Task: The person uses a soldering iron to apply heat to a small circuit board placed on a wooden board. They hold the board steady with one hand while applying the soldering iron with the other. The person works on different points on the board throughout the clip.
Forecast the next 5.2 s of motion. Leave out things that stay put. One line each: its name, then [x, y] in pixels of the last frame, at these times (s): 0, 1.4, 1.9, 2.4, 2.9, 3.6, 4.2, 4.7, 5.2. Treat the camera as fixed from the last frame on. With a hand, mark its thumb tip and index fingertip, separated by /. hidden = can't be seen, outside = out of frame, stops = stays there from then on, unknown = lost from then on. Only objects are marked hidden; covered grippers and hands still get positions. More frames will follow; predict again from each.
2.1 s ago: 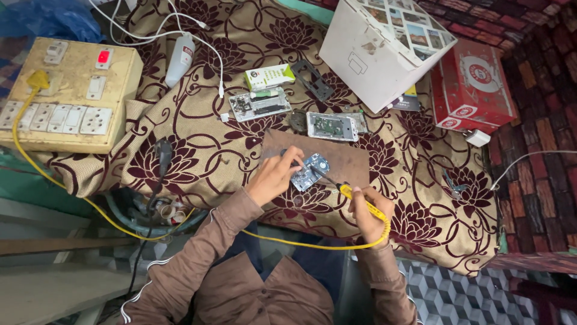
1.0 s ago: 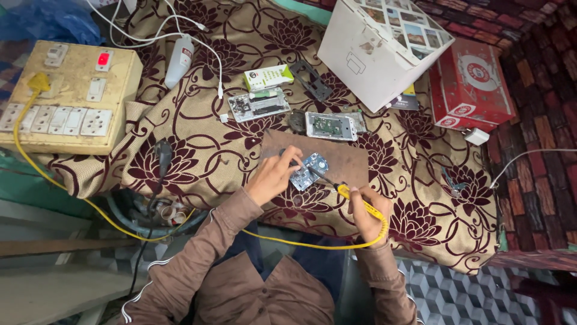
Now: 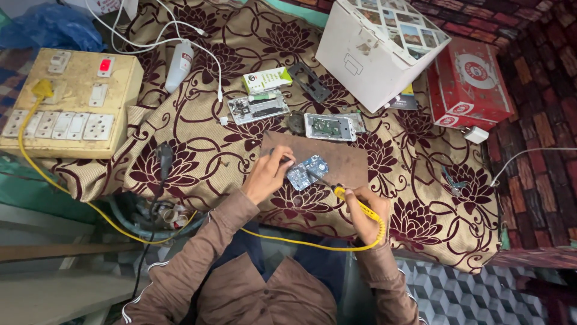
yellow soldering iron: [343, 193] [360, 186] [356, 188] [356, 188] [354, 188] stops
right hand: [349, 192]/[345, 196] [367, 187]/[367, 188] [363, 189]/[363, 190] [362, 188]/[361, 190] [360, 189]/[360, 191] [359, 189]/[358, 191] [361, 191]/[361, 193] [359, 191]/[358, 191] [356, 191]/[356, 193]

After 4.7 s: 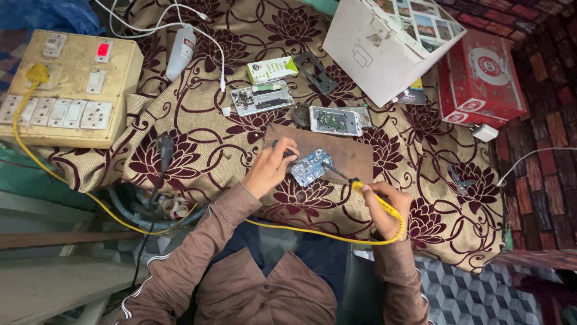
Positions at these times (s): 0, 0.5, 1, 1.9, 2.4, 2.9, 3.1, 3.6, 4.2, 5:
yellow soldering iron: [359, 186] [357, 187] [366, 187] [355, 172] [361, 156] [363, 133] [361, 137] [372, 138] [357, 137] [353, 138]
small green circuit board: [336, 121] [336, 121] [336, 121] [336, 121] [336, 121] [333, 123] [316, 124] [316, 121] [316, 138] [316, 138]
left hand: [292, 155]/[293, 145] [292, 156]/[292, 145] [283, 147]/[279, 138] [298, 162]/[298, 151] [303, 162]/[302, 152] stops
right hand: [366, 188]/[364, 189] [363, 189]/[363, 190] [373, 190]/[372, 190] [362, 173]/[361, 175] [368, 157]/[365, 160] [369, 131]/[369, 135] [367, 135]/[367, 141] [380, 136]/[377, 143] [363, 133]/[363, 140] [359, 136]/[360, 140]

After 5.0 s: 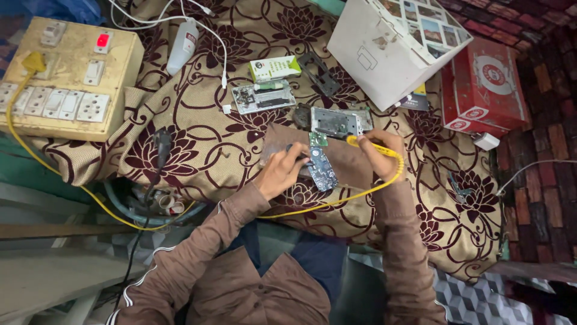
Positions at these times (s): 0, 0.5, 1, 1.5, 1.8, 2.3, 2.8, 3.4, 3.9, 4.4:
yellow soldering iron: [354, 141] [360, 145] [372, 160] [368, 156] [378, 172] [372, 181] [357, 200] [368, 198] [374, 198] [376, 196]
small green circuit board: [318, 140] [321, 141] [328, 147] [331, 150] [339, 161] [340, 156] stops
right hand: [361, 139]/[361, 143] [366, 144]/[367, 148] [379, 158]/[381, 160] [374, 155]/[375, 157] [384, 172]/[385, 174] [379, 182]/[379, 183] [364, 204]/[363, 203] [376, 197]/[376, 200] [379, 202]/[380, 198] [383, 197]/[382, 197]

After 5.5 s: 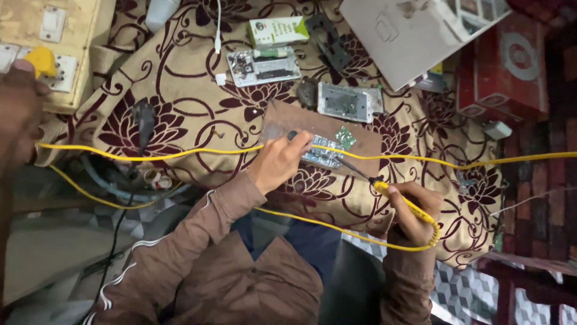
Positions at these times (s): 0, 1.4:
yellow soldering iron: [382, 188] [371, 185]
left hand: [305, 147]/[308, 139] [296, 157]/[309, 144]
right hand: [389, 189]/[387, 184] [375, 190]/[376, 185]

